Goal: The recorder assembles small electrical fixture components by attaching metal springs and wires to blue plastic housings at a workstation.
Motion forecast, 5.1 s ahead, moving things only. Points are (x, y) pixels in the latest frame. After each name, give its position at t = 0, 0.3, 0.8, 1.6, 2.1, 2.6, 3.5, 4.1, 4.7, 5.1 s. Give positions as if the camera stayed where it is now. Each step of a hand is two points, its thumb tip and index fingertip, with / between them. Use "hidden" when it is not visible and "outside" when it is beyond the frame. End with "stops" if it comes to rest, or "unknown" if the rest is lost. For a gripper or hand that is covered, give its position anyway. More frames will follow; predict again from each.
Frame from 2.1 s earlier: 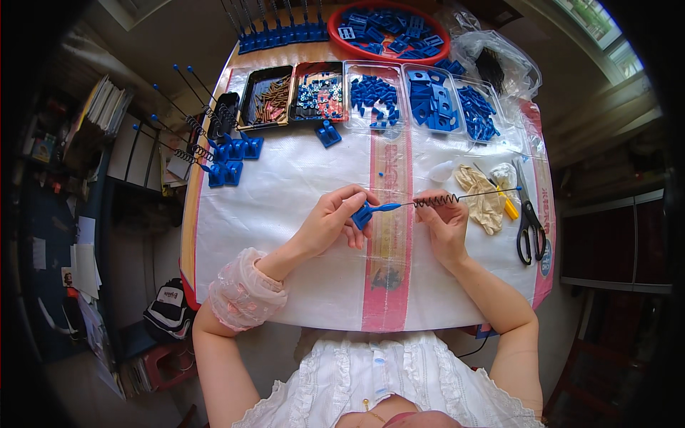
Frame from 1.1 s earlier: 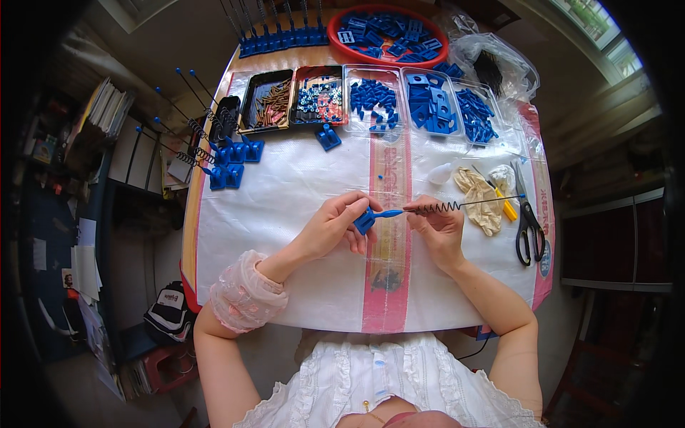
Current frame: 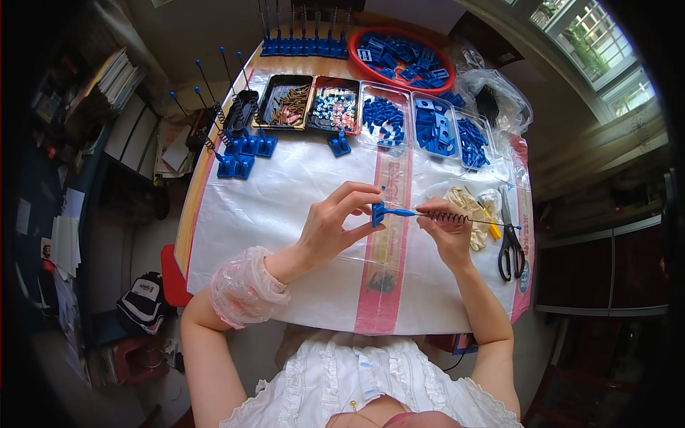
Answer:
blue plastic base with stem: (380, 214) (384, 227) (381, 228) (366, 235) (365, 240) stops
black coiled wire with blue tip: (452, 218) (458, 207) (444, 197) (439, 225) (434, 244) (434, 247) (433, 243) (432, 237) (429, 239) (429, 242)
left hand: (380, 225)/(382, 198) (379, 221)/(389, 212) (384, 224)/(395, 216) (386, 238)/(389, 241) (382, 247)/(382, 243) stops
right hand: (417, 220)/(419, 208) (421, 222)/(420, 213) (409, 216)/(406, 209) (399, 237)/(398, 231) (394, 248)/(395, 242) stops

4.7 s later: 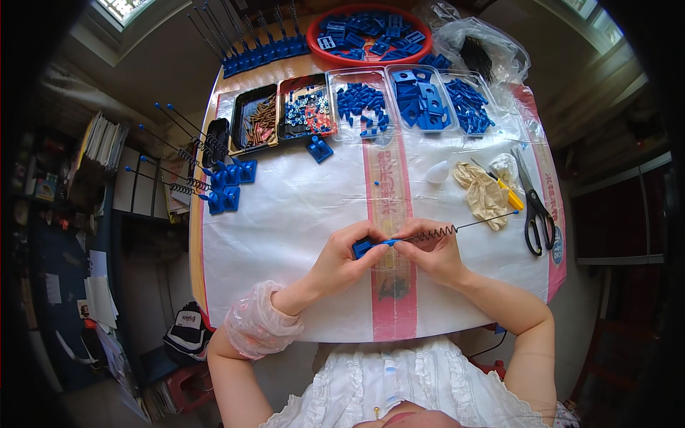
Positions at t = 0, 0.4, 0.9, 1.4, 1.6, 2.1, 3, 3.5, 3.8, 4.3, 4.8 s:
blue plastic base with stem: (363, 248) (362, 248) (365, 251) (364, 249) (365, 249) (365, 247) (363, 244) (363, 244) (363, 244) (365, 246) (351, 238)
black coiled wire with blue tip: (440, 232) (440, 236) (443, 245) (443, 236) (444, 237) (443, 236) (440, 226) (441, 227) (441, 227) (441, 235) (430, 212)
right hand: (398, 245)/(396, 239) (397, 249)/(397, 242) (400, 254)/(401, 248) (399, 250)/(396, 241) (396, 250)/(393, 240) (397, 250)/(393, 240) (406, 240)/(405, 233) (407, 239)/(406, 234) (406, 240)/(405, 232) (400, 247)/(398, 239) (427, 217)/(421, 191)

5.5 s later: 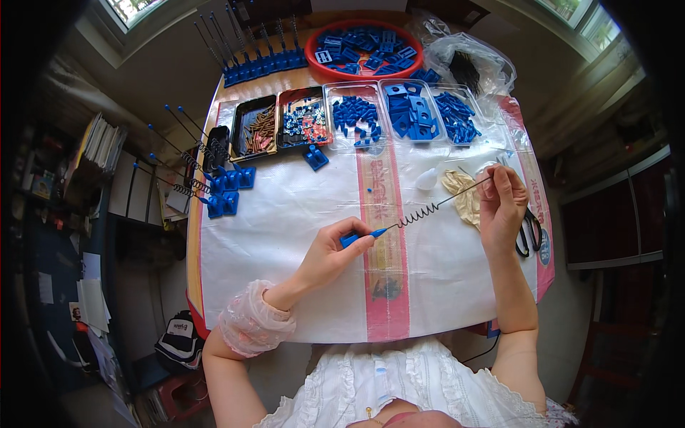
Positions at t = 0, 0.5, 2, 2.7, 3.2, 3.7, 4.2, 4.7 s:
blue plastic base with stem: (351, 240) (374, 260) (247, 200) stops
black coiled wire with blue tip: (422, 213) (426, 246) (206, 179) (201, 179) stops
blue plastic base with stem: (316, 158) (316, 158) (316, 158) (316, 158) (318, 160) (360, 215) (360, 219) (361, 222)
left hand: (371, 241)/(373, 240) (382, 258)/(385, 247) (240, 198)/(236, 196) (293, 185)/(287, 174) (318, 157)/(310, 150) (357, 213)/(353, 208) (358, 220)/(360, 214) (356, 229)/(358, 217)
right hand: (500, 172)/(492, 167) (504, 193)/(494, 180) (439, 226)/(428, 217) (433, 226)/(428, 234) (428, 220)/(427, 228) (462, 190)/(460, 195) (504, 167)/(499, 164) (481, 79)/(483, 77)

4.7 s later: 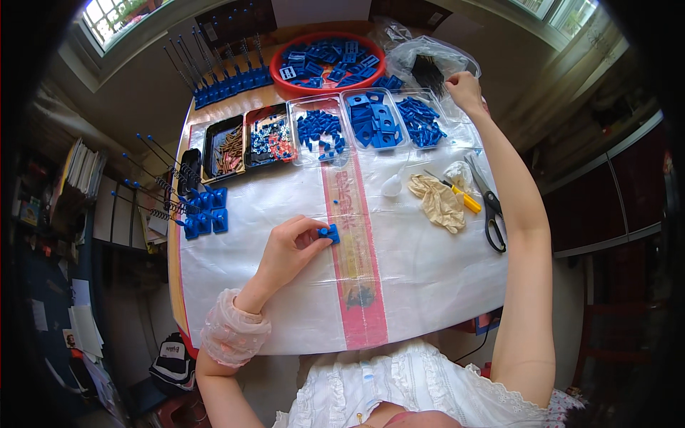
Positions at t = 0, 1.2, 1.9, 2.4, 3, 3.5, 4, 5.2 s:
black coiled wire: hidden (485, 96) (358, 182) (355, 188) (333, 207) (336, 206) (379, 173) (395, 182)
left hand: (327, 241)/(327, 229) (326, 238)/(330, 230) (328, 239)/(330, 231) (327, 239)/(330, 230) (325, 240)/(328, 231) (325, 240)/(329, 232) (326, 240)/(330, 232) (332, 204)/(334, 196)
right hand: (446, 81)/(448, 79) (475, 146)/(474, 149) (336, 222)/(338, 218) (335, 225)/(336, 218) (332, 232)/(336, 227) (332, 229)/(333, 224) (359, 215)/(361, 210) (370, 215)/(371, 208)

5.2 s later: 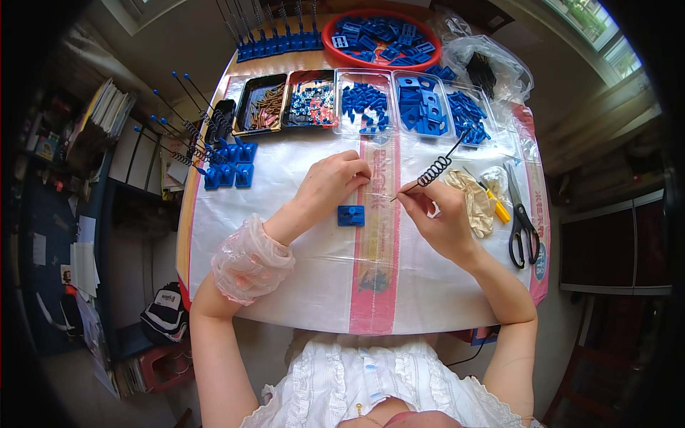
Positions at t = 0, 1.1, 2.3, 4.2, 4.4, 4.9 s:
black coiled wire: (435, 171) (464, 190) (405, 175) (307, 174) (327, 175) (322, 176)
tiny blue cap: hidden (387, 202) (363, 205) stops
small white glue bottle: (428, 176) (428, 176) (428, 176) (428, 176) (428, 176) (462, 177)
left hand: (363, 180)/(367, 173) (383, 203)/(387, 200) (369, 191)/(376, 178) (312, 179)/(307, 163) (332, 177)/(327, 168) (324, 176)/(323, 170)
right hand: (403, 199)/(405, 192) (405, 204)/(405, 196) (404, 209)/(409, 204) (438, 200)/(443, 192) (435, 191)/(446, 171) (452, 184)/(456, 174)

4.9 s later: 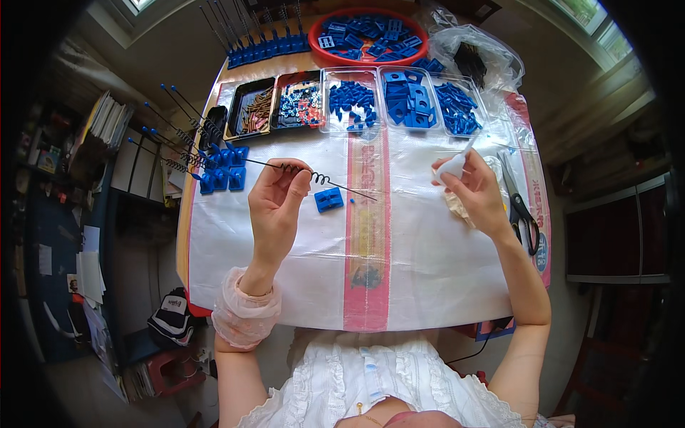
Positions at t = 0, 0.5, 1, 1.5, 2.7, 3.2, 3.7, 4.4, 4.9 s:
small white glue bottle: (452, 168) (485, 174) (474, 185) (464, 194) (467, 200) (467, 201) (467, 201) hidden hidden
right hand: (442, 176)/(446, 166) (494, 169)/(483, 168) (479, 175)/(475, 179) (467, 185)/(469, 192) (468, 193)/(471, 200) stops

